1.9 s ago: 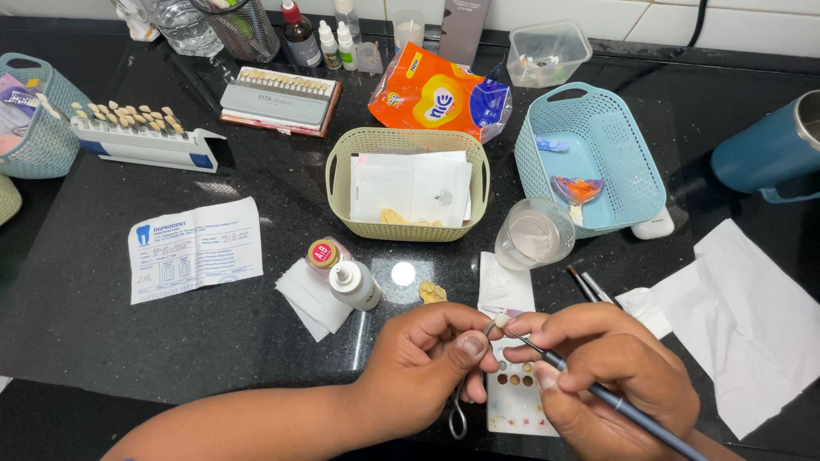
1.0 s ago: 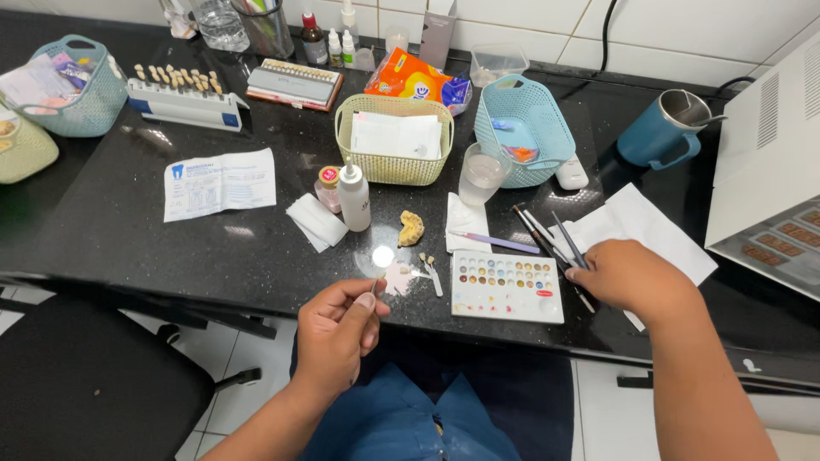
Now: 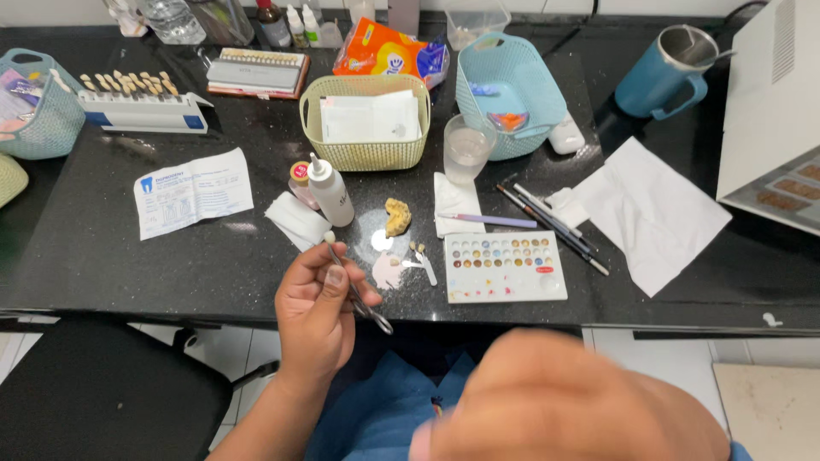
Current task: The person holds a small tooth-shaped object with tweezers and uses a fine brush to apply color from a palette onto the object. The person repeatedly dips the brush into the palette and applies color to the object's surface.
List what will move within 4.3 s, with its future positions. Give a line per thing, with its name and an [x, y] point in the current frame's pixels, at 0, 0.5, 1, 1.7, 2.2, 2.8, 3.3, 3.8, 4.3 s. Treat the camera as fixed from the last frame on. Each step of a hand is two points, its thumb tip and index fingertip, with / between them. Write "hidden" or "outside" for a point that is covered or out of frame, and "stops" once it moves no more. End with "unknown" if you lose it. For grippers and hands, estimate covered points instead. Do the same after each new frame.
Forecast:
metal locking tweezers: [357, 289] [377, 259] [407, 207] [389, 183] [389, 185] [388, 194] [390, 186] stops
small white tooth crown: [329, 237] [366, 193] [414, 147] [385, 138] [391, 144] [394, 149] [392, 151] [392, 154] [391, 158]
bunch of tooth shade tabs: [422, 261] [422, 261] [499, 122] [432, 166] [429, 175] [426, 188] [424, 191] [422, 195] [423, 199]
left hand: [337, 271]/[342, 250] [357, 236]/[372, 217] [401, 178]/[414, 166] [379, 160]/[391, 152] [380, 164]/[394, 164] [383, 169]/[395, 165] [383, 171]/[395, 167] stops
right hand: [485, 431]/[457, 411] [411, 279]/[431, 273] [501, 139]/[511, 126] [429, 158]/[427, 161] [428, 164]/[424, 171] [425, 171]/[422, 179] [419, 178]/[421, 187] [417, 184]/[422, 189] [417, 186]/[422, 193]

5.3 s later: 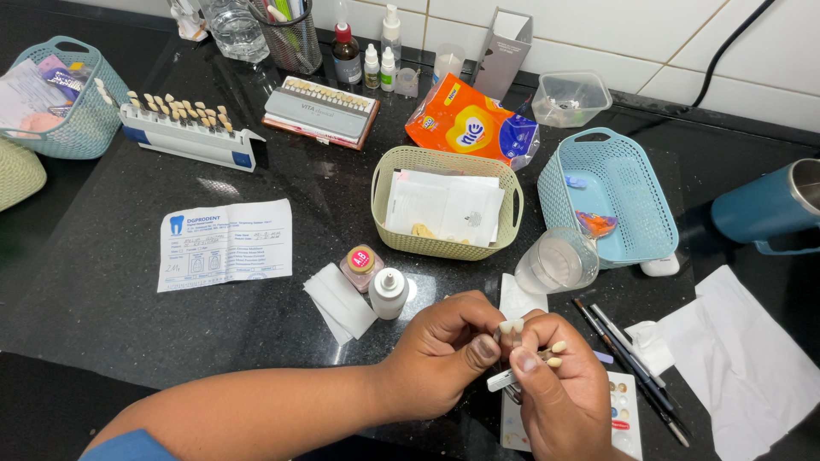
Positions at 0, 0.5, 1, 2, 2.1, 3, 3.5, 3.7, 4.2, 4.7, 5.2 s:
metal locking tweezers: [502, 364] [503, 364] [503, 364] [486, 383] [487, 381] outside outside outside hidden hidden hidden
small white tooth crown: [505, 327] [505, 326] [504, 326] [500, 309] [502, 308] outside outside outside hidden hidden hidden
bunch of tooth shade tabs: [524, 364] [524, 364] [524, 365] [536, 347] [545, 352] outside outside outside hidden hidden hidden
left hand: [495, 348]/[505, 340] [495, 348]/[504, 340] [495, 348]/[504, 340] [480, 342]/[497, 330] [482, 345]/[496, 334] outside outside outside unknown
right hand: [522, 354]/[523, 355] [522, 352]/[522, 353] [524, 354]/[524, 358] [541, 324]/[523, 346] [548, 333]/[530, 353] outside outside outside unknown

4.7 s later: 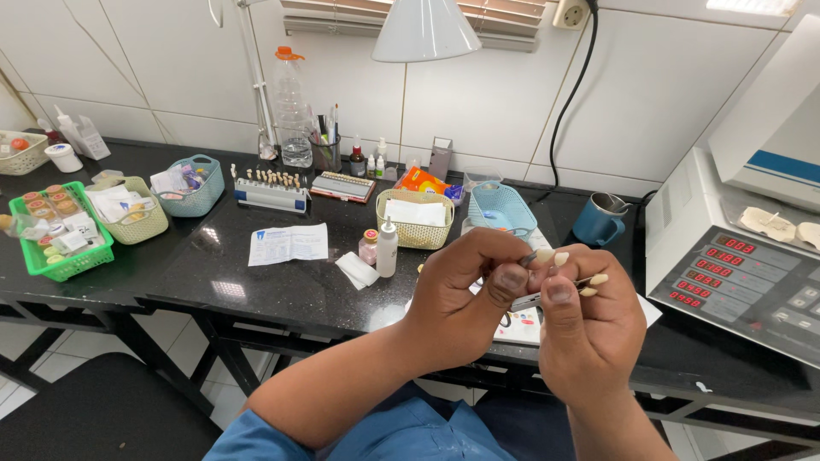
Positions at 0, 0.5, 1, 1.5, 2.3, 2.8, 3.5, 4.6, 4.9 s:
metal locking tweezers: [523, 264] [508, 282] [505, 283] [502, 265] [445, 318] [442, 312] [430, 306] stops
small white tooth crown: [543, 257] [537, 255] [534, 255] [518, 255] [446, 285] [441, 285] [432, 289] stops
bunch of tooth shade tabs: [559, 288] [554, 288] [552, 289] [536, 291] [470, 320] [459, 322] [448, 322] stops
left hand: [519, 275]/[525, 259] [516, 274]/[522, 258] [512, 274]/[520, 261] [501, 276]/[507, 264] [440, 296]/[446, 303] [435, 291]/[441, 302] [425, 293]/[429, 300] stops
right hand: [558, 283]/[553, 278] [553, 283]/[547, 281] [552, 283]/[545, 286] [535, 281]/[529, 281] [467, 297]/[463, 307] [454, 298]/[452, 306] [442, 301]/[441, 305] stops

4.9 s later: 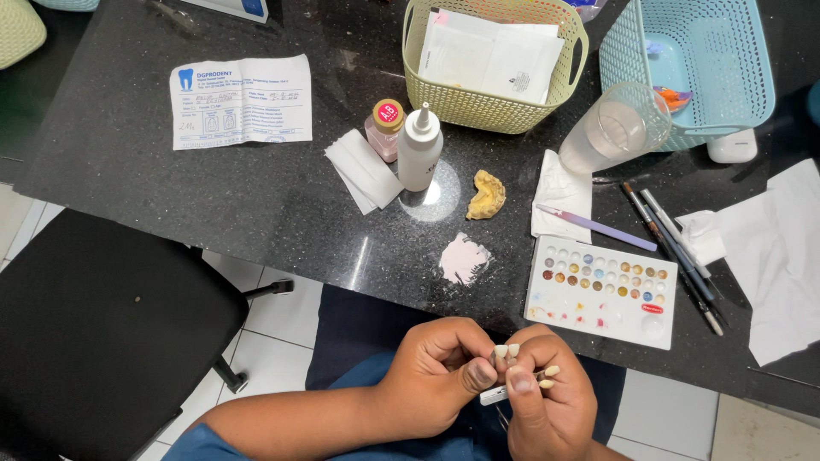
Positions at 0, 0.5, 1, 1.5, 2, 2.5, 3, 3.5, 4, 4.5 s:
metal locking tweezers: [496, 402] [500, 404] [502, 405] [443, 348] [425, 335] [453, 285] [449, 285] [445, 284] [449, 279] [452, 278]
small white tooth crown: [501, 351] [503, 349] [504, 348] [416, 281] [401, 271] [436, 217] [433, 217] [430, 216] [432, 211] [436, 209]
fine brush with blue-gray handle: [676, 251] [676, 251] [676, 251] [676, 251] [676, 251] [676, 251] [677, 240] outside [811, 318] [802, 325]
bunch of tooth shade tabs: [516, 382] [518, 382] [518, 380] [494, 309] [522, 235] stops
left hand: [491, 371]/[493, 367] [492, 372]/[496, 370] [493, 371]/[499, 367] [421, 310]/[422, 309] [406, 303]/[411, 301] [437, 249]/[440, 250] [433, 248]/[437, 246] [430, 245]/[434, 244] [432, 241]/[436, 242] [435, 240]/[440, 242]
right hand: [519, 371]/[514, 375] [521, 371]/[516, 375] [524, 371]/[518, 376] [506, 309]/[512, 319] [729, 258]/[725, 242] [744, 292]/[741, 283] [713, 285]/[728, 285] outside/[818, 302] [793, 292]/[791, 287] [760, 307]/[753, 301]

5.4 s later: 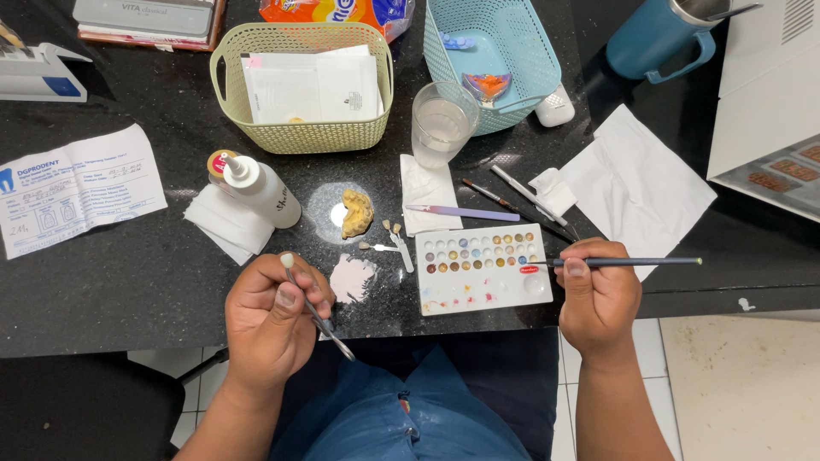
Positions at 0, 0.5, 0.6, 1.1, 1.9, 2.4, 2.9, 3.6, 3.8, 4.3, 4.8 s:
metal locking tweezers: [319, 319] [318, 318] [318, 319] [319, 318] [404, 301] [385, 252] [390, 253] [394, 261] stops
small white tooth crown: [287, 260] [286, 261] [286, 261] [288, 260] [421, 222] [393, 177] [401, 200] [407, 216] [409, 217] [412, 216] [415, 216]
fine brush with blue-gray handle: [618, 261] [621, 254] [618, 255] [616, 253] [724, 274] [416, 115] [376, 134] [381, 153] [382, 149] [415, 163] [431, 165]
left hand: [291, 288]/[302, 286] [291, 288]/[302, 286] [291, 289]/[302, 287] [292, 288]/[303, 286] [402, 255]/[417, 257] [376, 205]/[398, 200] [388, 225]/[405, 210] [391, 240]/[405, 230] [388, 241]/[407, 231] [393, 237]/[407, 234] [397, 236]/[411, 232]
right hand: [572, 257]/[570, 256] [580, 253]/[576, 251] [578, 253]/[574, 251] [576, 254]/[571, 254] [634, 236]/[642, 245] [495, 169]/[502, 157] [465, 227]/[491, 203] [461, 237]/[492, 215] [465, 238]/[493, 216] [469, 245]/[498, 220] [472, 240]/[500, 220]

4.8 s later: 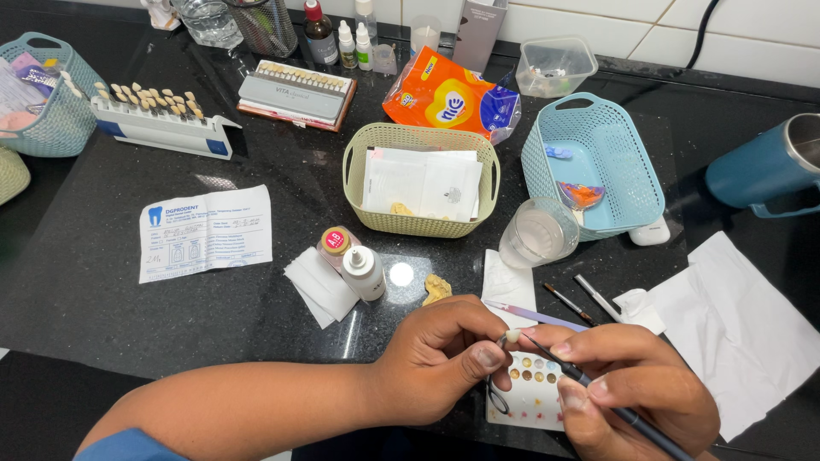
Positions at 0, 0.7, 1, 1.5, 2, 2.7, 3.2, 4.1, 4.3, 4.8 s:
left hand: [493, 353]/[504, 349] [498, 349]/[511, 346] stops
right hand: [572, 379]/[606, 368] [571, 382]/[598, 374] [569, 379]/[597, 374] [568, 379]/[594, 370] [573, 376]/[597, 371] [573, 375]/[596, 366] stops

